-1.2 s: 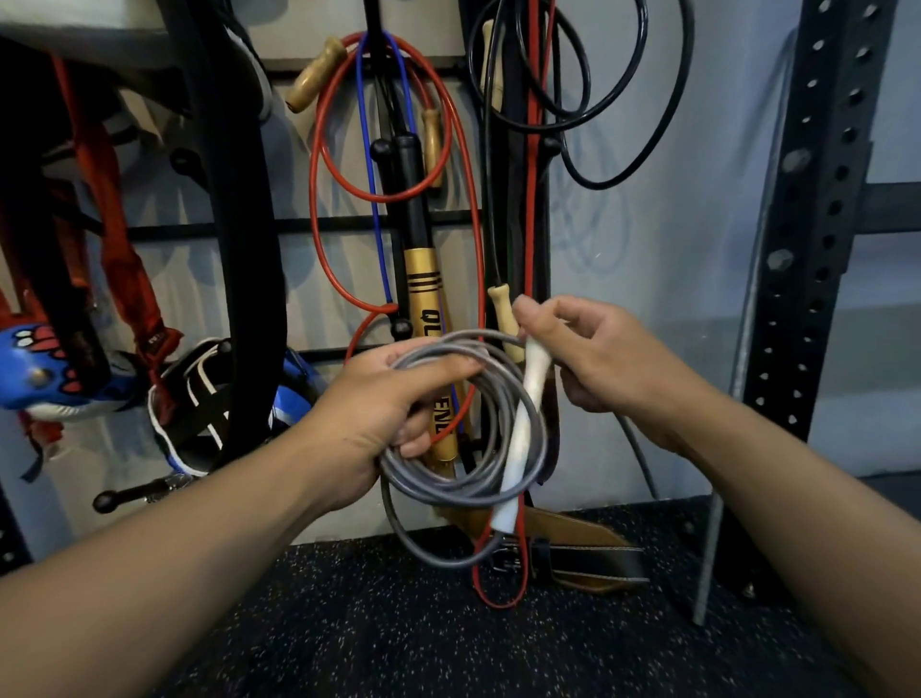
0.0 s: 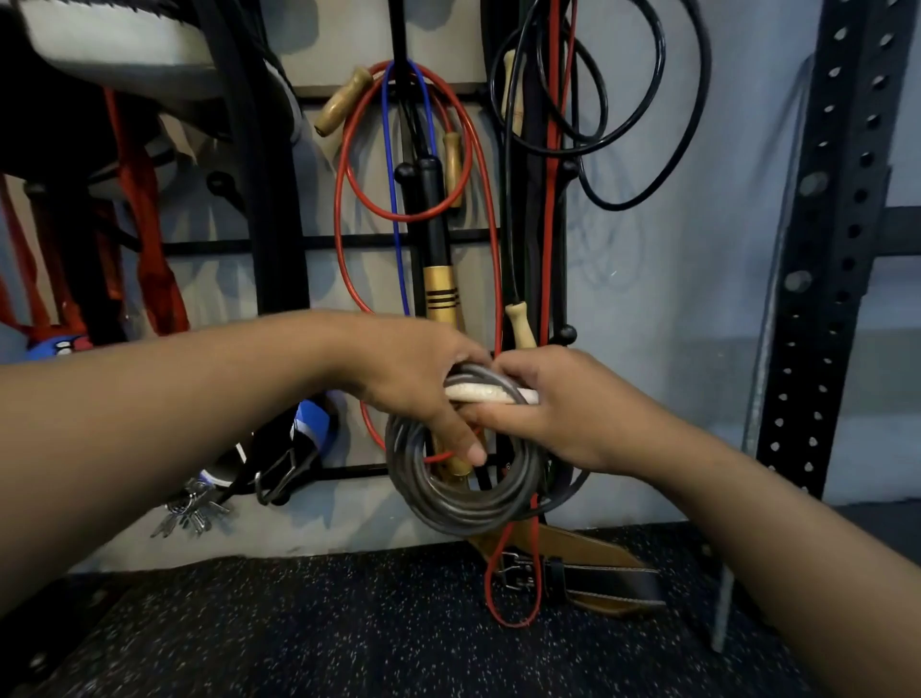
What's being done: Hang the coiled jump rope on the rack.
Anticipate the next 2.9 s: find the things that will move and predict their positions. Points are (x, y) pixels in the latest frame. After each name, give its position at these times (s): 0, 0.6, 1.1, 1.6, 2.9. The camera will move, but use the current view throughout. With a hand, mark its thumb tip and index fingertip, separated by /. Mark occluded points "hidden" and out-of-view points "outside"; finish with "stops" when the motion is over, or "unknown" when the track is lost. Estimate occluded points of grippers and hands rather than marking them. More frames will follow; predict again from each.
gray jump rope with white handles: (466, 448) (452, 418) (414, 69) outside (403, 54)
left hand: (489, 451)/(507, 395) (435, 385)/(439, 399) (383, 13)/(372, 6) outside (387, 47)/(385, 34)
right hand: (467, 413)/(478, 410) (484, 377)/(479, 399) (454, 7)/(447, 41) outside (413, 43)/(421, 60)

